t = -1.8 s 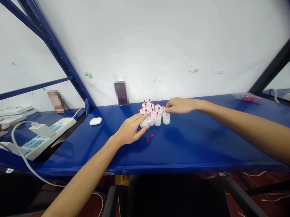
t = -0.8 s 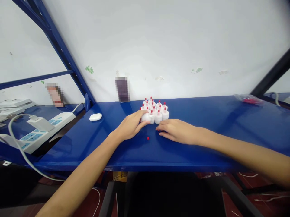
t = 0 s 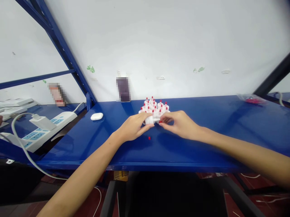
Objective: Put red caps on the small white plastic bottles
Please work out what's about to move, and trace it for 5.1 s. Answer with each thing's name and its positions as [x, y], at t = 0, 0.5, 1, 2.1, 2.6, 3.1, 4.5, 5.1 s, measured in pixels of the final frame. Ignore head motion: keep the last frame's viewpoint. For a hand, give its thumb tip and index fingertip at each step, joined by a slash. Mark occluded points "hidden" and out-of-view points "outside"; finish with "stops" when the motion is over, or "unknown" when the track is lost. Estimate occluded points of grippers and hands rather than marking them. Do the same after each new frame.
small white plastic bottle: [150, 121] [150, 122] [153, 120] [156, 125] stops
small red cap: [150, 138] [150, 138] [150, 138] hidden [156, 120] [156, 119] hidden hidden
left hand: [153, 126]/[154, 117] [154, 128]/[155, 121] [155, 126]/[156, 117] [150, 126]/[149, 116] [152, 126]/[151, 116] [153, 124]/[153, 117] [150, 117]/[150, 116] [156, 122]/[154, 119]
right hand: [161, 125]/[160, 126] [160, 123]/[160, 123] [161, 119]/[168, 127] [158, 126]/[159, 128] [157, 122]/[156, 124] [158, 122]/[159, 127] [152, 114]/[158, 123] [157, 118]/[161, 126]

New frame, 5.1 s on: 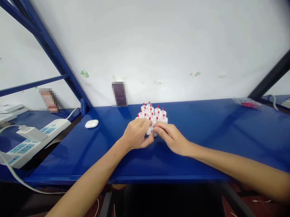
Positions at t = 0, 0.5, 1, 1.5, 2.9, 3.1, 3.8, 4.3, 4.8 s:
small white plastic bottle: [149, 130] [156, 131] [155, 129] [148, 131] [144, 127] [144, 127] [143, 118] stops
small red cap: hidden hidden hidden [155, 133] [142, 120] [142, 120] [141, 113] stops
left hand: [153, 132]/[152, 129] [158, 133]/[159, 129] [160, 133]/[157, 132] [151, 129]/[149, 135] [141, 122]/[139, 112] [146, 127]/[133, 107] [150, 125]/[142, 104] [132, 112]/[133, 111] [133, 115]/[134, 112]
right hand: [155, 128]/[159, 136] [159, 123]/[166, 136] [157, 121]/[161, 133] [156, 134]/[153, 137] [163, 118]/[167, 122] [166, 119]/[166, 112] [156, 120]/[156, 108] [173, 114]/[170, 108] [176, 111]/[174, 108]

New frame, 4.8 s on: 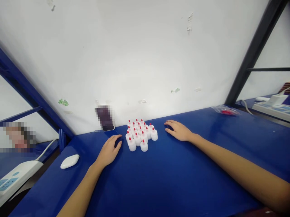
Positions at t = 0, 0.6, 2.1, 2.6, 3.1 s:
small white plastic bottle: [132, 145] [132, 145] [153, 139] [154, 149] [154, 158]
small red cap: [130, 139] [130, 139] [146, 139] [147, 148] hidden
left hand: [122, 141]/[123, 136] [120, 138]/[124, 139] [149, 142]/[148, 139] [147, 150]/[150, 147] [154, 157]/[147, 156]
right hand: [166, 129]/[164, 124] [166, 129]/[164, 125] [155, 148]/[155, 139] [153, 156]/[152, 147] [150, 171]/[152, 164]

